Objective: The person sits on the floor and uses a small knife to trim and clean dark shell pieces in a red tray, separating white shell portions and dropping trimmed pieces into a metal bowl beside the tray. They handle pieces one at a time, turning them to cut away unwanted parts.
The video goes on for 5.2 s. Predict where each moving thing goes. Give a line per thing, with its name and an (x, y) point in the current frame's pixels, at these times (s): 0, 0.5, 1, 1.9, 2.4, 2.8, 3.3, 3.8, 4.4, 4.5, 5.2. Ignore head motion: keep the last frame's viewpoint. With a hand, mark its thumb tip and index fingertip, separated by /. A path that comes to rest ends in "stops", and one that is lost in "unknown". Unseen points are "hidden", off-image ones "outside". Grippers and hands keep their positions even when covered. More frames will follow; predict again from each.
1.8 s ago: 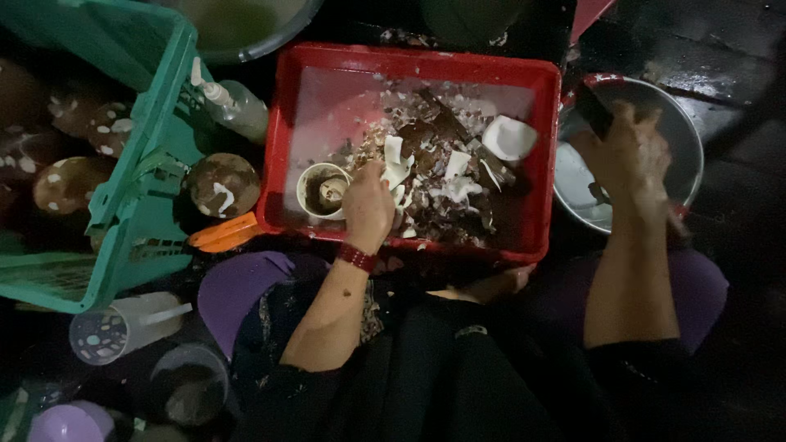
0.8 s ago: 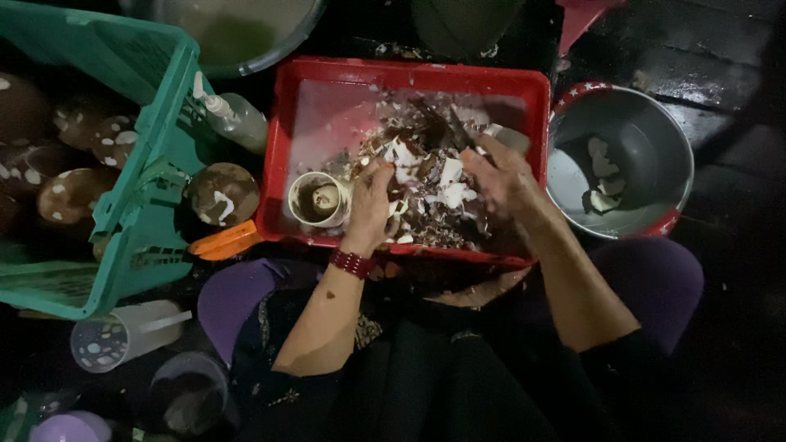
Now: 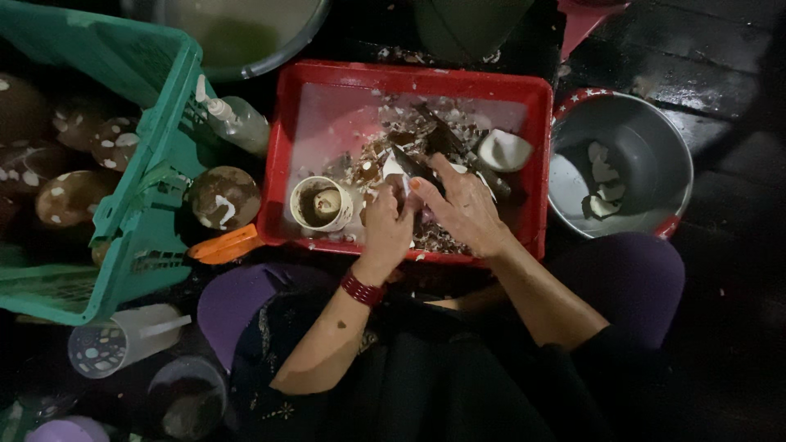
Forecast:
dark-bladed knife: (414, 168) (444, 152) (414, 193) (414, 189) (425, 182) (430, 178) (417, 192) (422, 186) (428, 179) (420, 183) (452, 154)
white coconut piece with brown skin: (397, 183) (413, 180) (396, 197) (395, 197) (410, 204) (388, 170) (395, 192) (393, 192) (414, 203) (399, 193) (434, 198)
left hand: (416, 190)/(403, 189) (407, 188)/(410, 178) (407, 194)/(414, 198) (414, 207)/(413, 202) (428, 216)/(429, 207) (398, 189)/(385, 180) (417, 197)/(414, 183) (415, 200)/(419, 197) (418, 201)/(426, 196) (409, 196)/(414, 188) (418, 207)/(420, 201)
right hand: (417, 183)/(428, 167) (438, 162)/(440, 134) (415, 206)/(425, 164) (420, 201)/(433, 186) (422, 191)/(442, 194) (431, 195)/(426, 162) (416, 204)/(436, 137) (418, 197)/(430, 159) (425, 191)/(440, 173) (423, 196)/(433, 165) (458, 188)/(448, 179)

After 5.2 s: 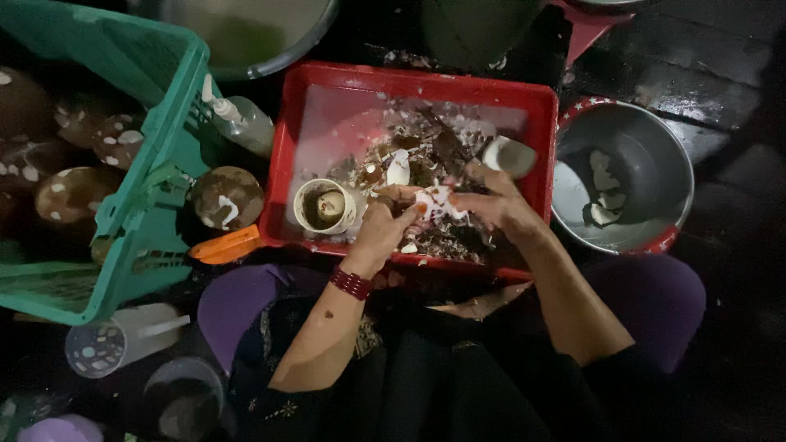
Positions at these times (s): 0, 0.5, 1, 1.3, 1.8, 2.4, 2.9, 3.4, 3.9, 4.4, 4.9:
dark-bladed knife: (456, 158) (611, 127) (471, 167) (463, 174) (442, 198) (440, 196) (467, 148) (414, 189) (461, 166) (419, 175) (424, 169)
white coconut piece with brown skin: (437, 203) (587, 148) (596, 196) stops
white coconut piece with brown skin: (398, 167) (398, 167) (398, 167) (398, 167) (398, 167) (389, 163) (403, 156) (409, 172) (408, 170) (404, 186) (421, 202)
left hand: (420, 210)/(421, 204) (381, 185)/(383, 177) (399, 187)/(384, 179) (393, 179)/(389, 179) (399, 182)/(386, 156) (389, 163)/(384, 166) (393, 169)/(404, 162) (416, 183)/(422, 161) (415, 177)/(417, 156) (410, 189)/(410, 168) (428, 204)/(427, 183)
right hand: (461, 193)/(451, 183) (591, 152)/(608, 171) (482, 193)/(484, 166) (471, 196)/(469, 162) (446, 213)/(444, 183) (442, 212)/(440, 180) (466, 174)/(472, 152) (420, 203)/(438, 137) (469, 159)/(444, 145) (415, 188)/(434, 142) (425, 169)/(445, 156)

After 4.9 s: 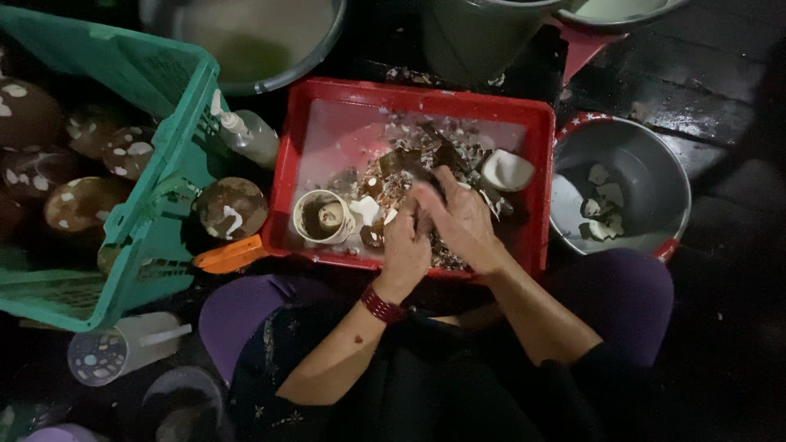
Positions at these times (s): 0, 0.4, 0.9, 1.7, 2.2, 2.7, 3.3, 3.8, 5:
dark-bladed knife: (425, 182) (419, 186) (415, 184) (435, 184) (416, 193) (432, 180) (418, 192) (420, 190) (448, 162)
white coconut piece with brown skin: (421, 214) (413, 217) (412, 215) (411, 191) (397, 201) (423, 217) (406, 214) (408, 214) (440, 211)
left hand: (428, 216)/(427, 195) (422, 210)/(423, 209) (427, 214)/(426, 210) (406, 203)/(412, 187) (411, 211)/(414, 209) (445, 229)/(441, 216) (429, 220)/(429, 212) (431, 221)/(424, 217) (441, 228)/(437, 204)
right hand: (425, 182)/(445, 169) (413, 196)/(433, 154) (411, 196)/(436, 175) (422, 189)/(437, 154) (412, 204)/(431, 168) (422, 193)/(445, 180) (414, 209)/(440, 177) (419, 205)/(443, 176) (444, 177)/(451, 187)

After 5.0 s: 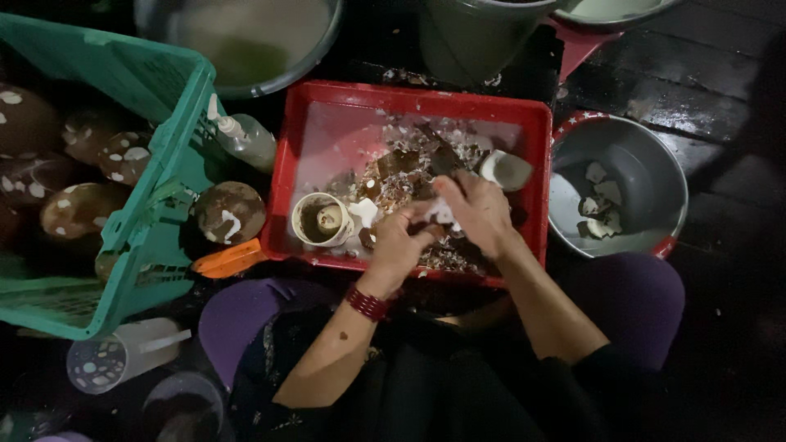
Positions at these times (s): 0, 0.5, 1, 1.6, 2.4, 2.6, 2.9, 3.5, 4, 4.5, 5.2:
dark-bladed knife: (446, 163) (427, 187) (460, 156) (430, 183) (448, 163) (447, 161) (445, 188) (422, 198) (433, 188) (418, 196) (426, 189)
white coconut piece with brown skin: (438, 212) (414, 217) (420, 201) (414, 208) (424, 204) (402, 188) (396, 185) (383, 187) (397, 186) (398, 202) (407, 211)
left hand: (440, 229)/(436, 205) (426, 222)/(431, 202) (421, 218)/(423, 189) (429, 221)/(420, 197) (434, 222)/(428, 198) (407, 211)/(399, 188) (400, 203)/(394, 179) (385, 187)/(386, 178) (408, 199)/(404, 177) (415, 210)/(415, 192) (418, 220)/(412, 186)
right hand: (443, 178)/(450, 188) (424, 203)/(444, 184) (459, 170)/(459, 169) (426, 195)/(435, 182) (445, 176)/(452, 175) (467, 178)/(458, 168) (445, 205)/(448, 171) (415, 210)/(419, 162) (421, 201)/(433, 152) (413, 210)/(426, 172) (423, 192)/(438, 171)

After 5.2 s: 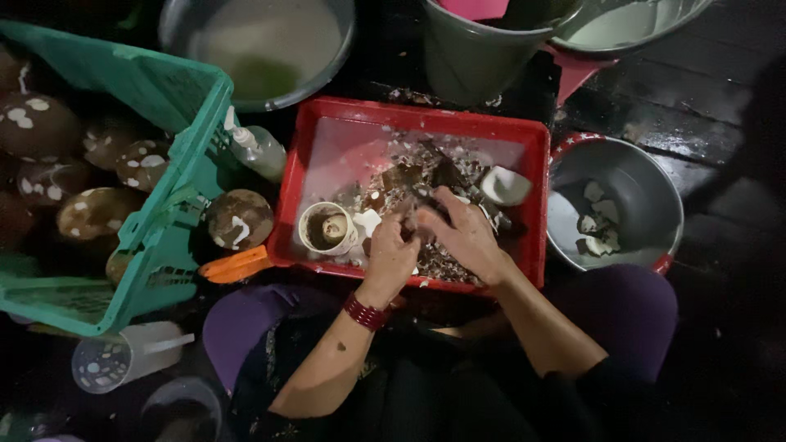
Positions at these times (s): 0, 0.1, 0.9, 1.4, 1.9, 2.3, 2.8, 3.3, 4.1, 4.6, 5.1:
dark-bladed knife: (429, 203) (437, 187) (441, 190) (424, 215) (423, 214) (420, 223) (424, 221) (418, 217) (417, 216) (419, 213) (429, 200)
white coconut piece with brown skin: (409, 223) (417, 219) (423, 221) (398, 216) (403, 220) (399, 216) (399, 213) (398, 216) (398, 211) (401, 218) (403, 215)
left hand: (420, 233)/(415, 200) (425, 233)/(419, 198) (428, 243)/(424, 218) (410, 226)/(414, 199) (412, 232)/(413, 224) (401, 235)/(408, 205) (401, 236)/(405, 204) (402, 233)/(400, 216) (401, 227)/(403, 196) (407, 228)/(400, 200) (407, 230)/(406, 197)
right hand: (426, 206)/(441, 186) (425, 203)/(441, 184) (433, 198)/(450, 188) (417, 230)/(424, 183) (415, 232)/(431, 204) (412, 237)/(429, 197) (417, 231)/(424, 201) (411, 229)/(424, 202) (413, 229)/(425, 199) (414, 227)/(425, 210) (428, 214)/(435, 189)

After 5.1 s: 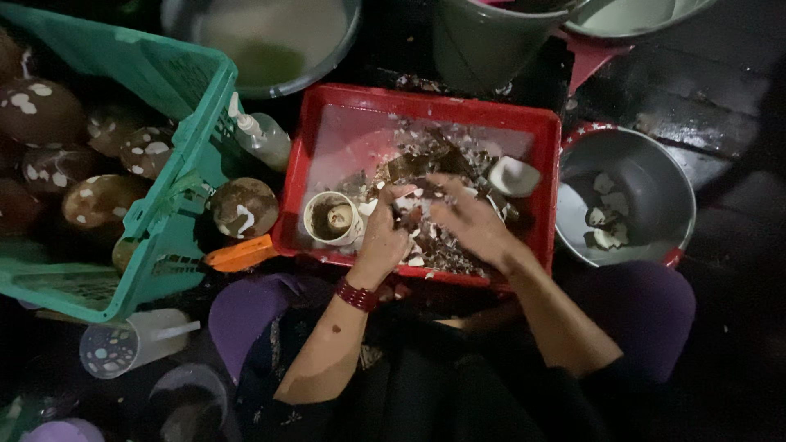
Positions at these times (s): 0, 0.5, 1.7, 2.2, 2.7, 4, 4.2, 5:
dark-bladed knife: (435, 190) (425, 205) (430, 202) (427, 198) (426, 204) (440, 193) (423, 215) (412, 217)
left hand: (412, 220)/(411, 186) (409, 221)/(407, 188) (413, 211)/(406, 189) (415, 214)/(412, 198) (412, 209)/(405, 191) (412, 224)/(414, 195) (393, 215)/(397, 177) (399, 219)/(401, 182)
right hand: (433, 204)/(441, 179) (420, 217)/(430, 190) (428, 213)/(435, 173) (422, 210)/(433, 181) (416, 213)/(429, 185) (428, 210)/(433, 200) (417, 225)/(427, 184) (408, 230)/(427, 198)

